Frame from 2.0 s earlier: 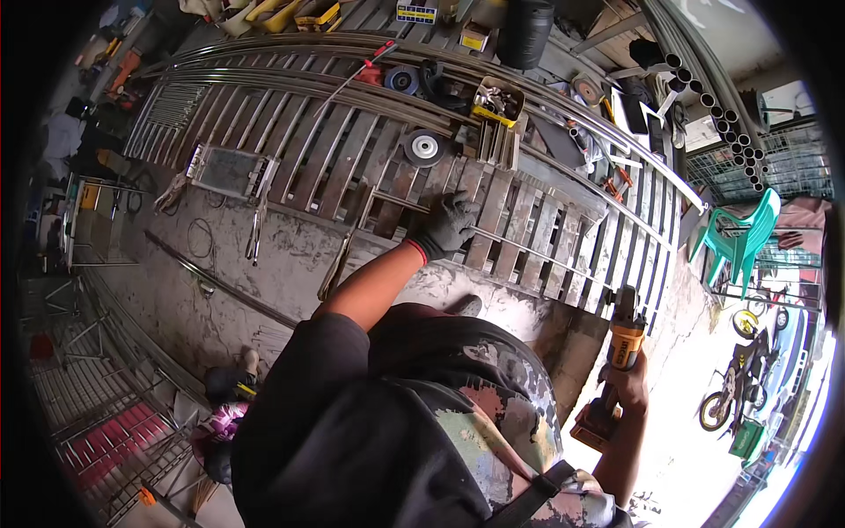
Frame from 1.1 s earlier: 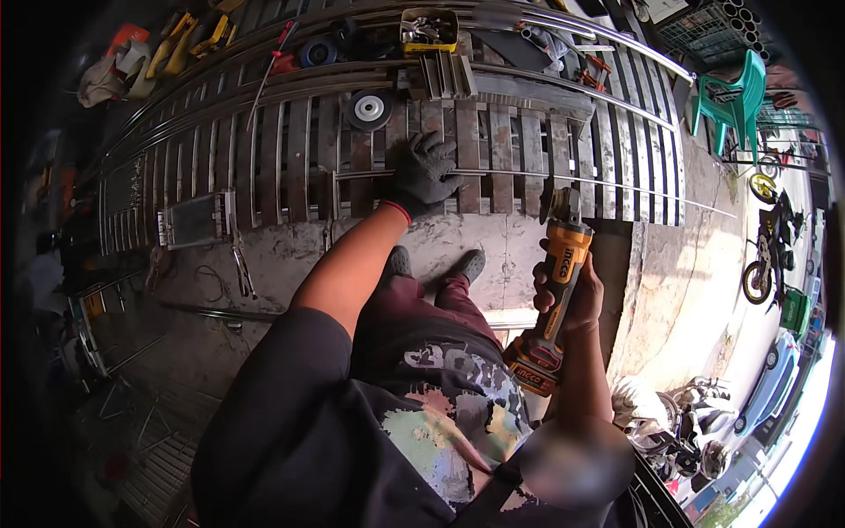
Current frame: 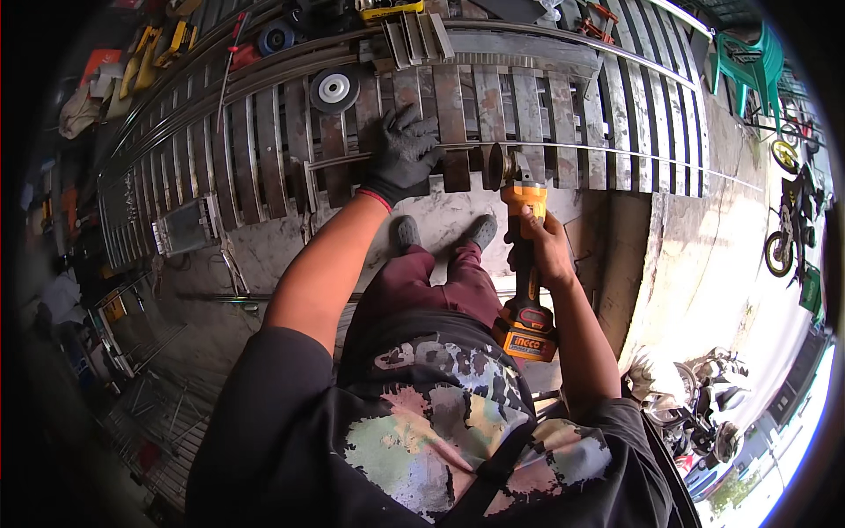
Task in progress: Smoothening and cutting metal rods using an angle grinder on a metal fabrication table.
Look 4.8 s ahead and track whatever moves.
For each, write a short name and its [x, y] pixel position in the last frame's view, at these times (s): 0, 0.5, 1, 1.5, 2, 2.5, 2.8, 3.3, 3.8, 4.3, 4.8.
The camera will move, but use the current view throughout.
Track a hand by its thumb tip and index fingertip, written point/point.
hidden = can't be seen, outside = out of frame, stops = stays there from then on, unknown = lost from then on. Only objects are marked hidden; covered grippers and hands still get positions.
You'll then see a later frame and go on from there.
long thin steel rod: [548, 145] [544, 144] [536, 144] stops
right hand: [526, 205]/[516, 216] [505, 201]/[504, 211] [508, 201]/[509, 215] [507, 200]/[507, 214] [506, 200]/[501, 214] [507, 196]/[507, 210] [506, 194]/[508, 209] [515, 205]/[513, 215] stops

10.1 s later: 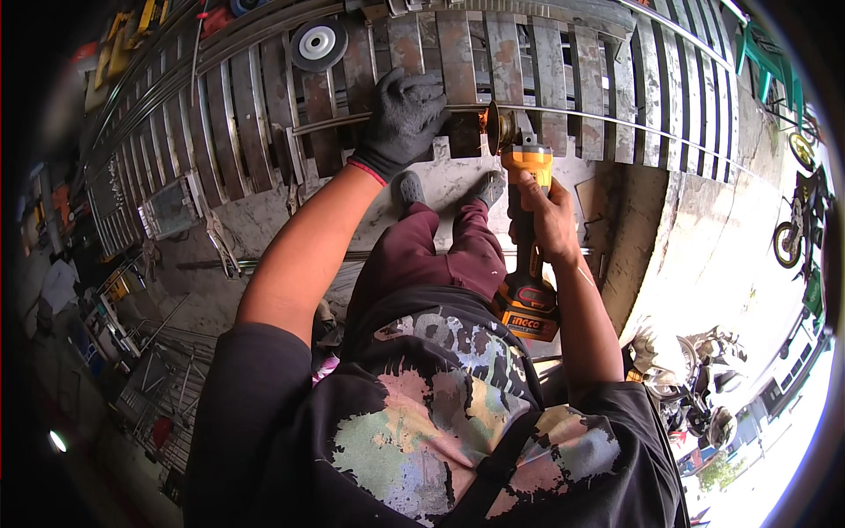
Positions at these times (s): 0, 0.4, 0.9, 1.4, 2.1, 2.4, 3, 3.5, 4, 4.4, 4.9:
orange cordless angle grinder: [528, 218] [530, 217] [531, 214] [533, 214] [551, 219] [590, 249] [645, 230] [584, 220] [472, 286] [453, 290] [424, 270]
long thin steel rod: [549, 110] [550, 110] [550, 110] [553, 110] [640, 123] stops
short steel rod piece: hidden hidden hidden hidden [386, 110] [399, 109] [439, 110] [382, 253] [286, 315] [225, 326] [198, 286]
left hand: [442, 114]/[446, 99] [441, 114]/[447, 100] [436, 116]/[448, 100] [435, 120]/[447, 101] [447, 107]/[441, 96] [441, 94]/[436, 89] [417, 124]/[438, 130] [392, 259]/[405, 255] [303, 320]/[292, 310] [237, 316]/[235, 311] [198, 307]/[196, 303]
right hand: [523, 174]/[523, 191] [524, 173]/[523, 187] [525, 169]/[522, 182] [525, 169]/[524, 183] [554, 185]/[544, 190] [593, 210]/[590, 201] [617, 257]/[650, 209] [565, 269]/[592, 183] [442, 311]/[441, 242] [478, 240]/[410, 245] [401, 266]/[412, 256]

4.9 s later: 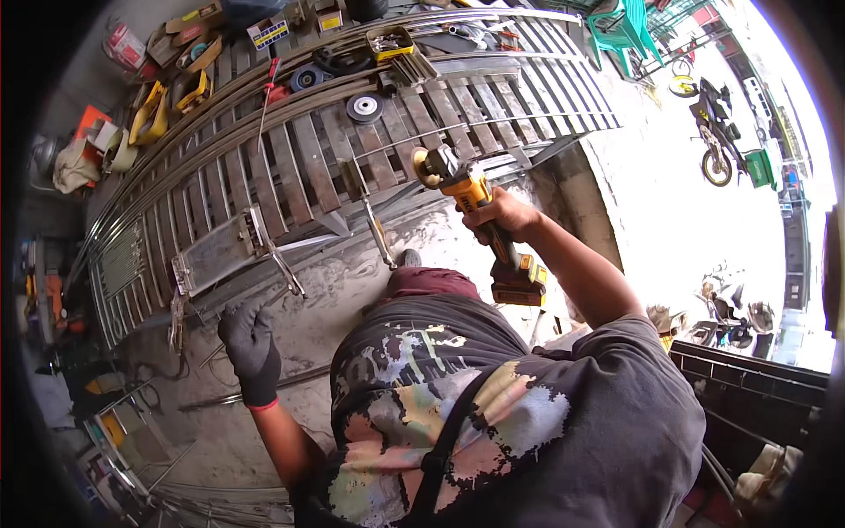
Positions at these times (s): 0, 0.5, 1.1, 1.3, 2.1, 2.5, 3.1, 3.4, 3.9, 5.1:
orange cordless angle grinder: [482, 218] [508, 219] [507, 280] [499, 298] [492, 327] [456, 297] [461, 304] [444, 327] [473, 336] [547, 266]
short steel rod piece: [275, 283] [246, 262] [233, 232] [236, 229] [239, 226] [228, 231] hidden hidden hidden hidden
short steel guide rod: [403, 141] [403, 141] [403, 141] [403, 141] [403, 141] [403, 141] [403, 141] [403, 141] [403, 141] [427, 172]
left hand: [270, 309]/[271, 300] [254, 258]/[249, 257] [253, 215]/[251, 216] [256, 212]/[252, 219] [262, 217]/[258, 219] [246, 202]/[231, 186] [243, 204]/[224, 184] [253, 204]/[243, 183] [383, 193]/[391, 169] [416, 162]/[418, 154]
right hand: [467, 219]/[469, 217] [496, 224]/[497, 215] [494, 288]/[500, 285] [482, 309]/[488, 307] [472, 339]/[476, 343] [449, 324]/[455, 327] [451, 326]/[459, 327] [424, 347]/[437, 347] [462, 345]/[472, 347] [544, 286]/[547, 285]

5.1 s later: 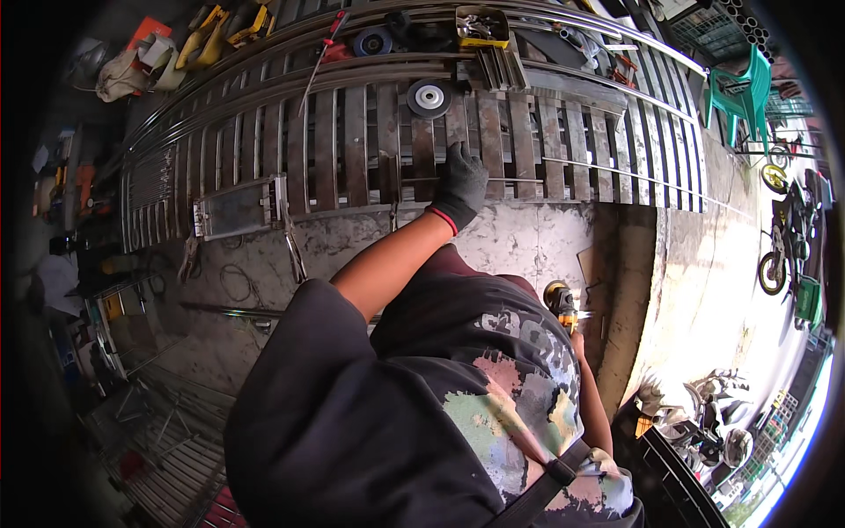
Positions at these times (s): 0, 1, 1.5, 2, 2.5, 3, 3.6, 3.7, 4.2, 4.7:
orange cordless angle grinder: [564, 312] [596, 281] [593, 275] [587, 276] [594, 288] [600, 281] [589, 262] [587, 261] [582, 249] [587, 253]
long thin steel rod: [660, 182] [660, 182] [660, 182] [660, 182] [660, 182] [662, 183] [658, 177] [639, 174] [572, 167] [571, 173]
short steel guide rod: [473, 180] [455, 181] [450, 182] [445, 183] [445, 183] [445, 183] [445, 183] [445, 183] [445, 183] [444, 170]
left hand: [464, 164]/[469, 157] [443, 180]/[439, 179] [444, 180]/[441, 178] [506, 171]/[510, 145] [535, 174]/[540, 152] [554, 154]/[549, 154] [539, 142]/[530, 137] [504, 137]/[496, 135] [493, 182]/[494, 157] [489, 170]/[491, 165]
right hand: [552, 331]/[556, 329] [585, 299]/[588, 301] [589, 297]/[592, 296] [588, 295]/[589, 293] [589, 305]/[591, 308] [591, 300]/[593, 298] [584, 284]/[587, 286] stops

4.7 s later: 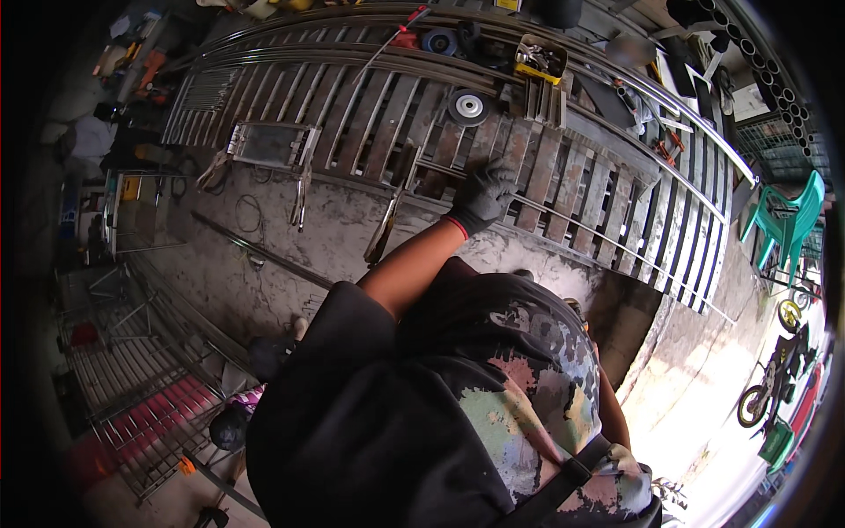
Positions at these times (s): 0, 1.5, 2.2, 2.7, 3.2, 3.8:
orange cordless angle grinder: [578, 317] [576, 332] [627, 364] [597, 341] [568, 319] [568, 301]
short steel guide rod: [471, 181] [465, 179] [484, 177] [490, 184] [476, 177] [468, 178]
left hand: [510, 194]/[513, 191] [507, 189]/[499, 183] [513, 186]/[505, 177] [518, 194]/[516, 178] [502, 185]/[496, 173] [505, 190]/[493, 172]
right hand: [566, 343]/[570, 344] [565, 354]/[566, 353] [665, 339]/[635, 328] [646, 317]/[616, 300] [612, 292]/[569, 286] [582, 269]/[572, 270]

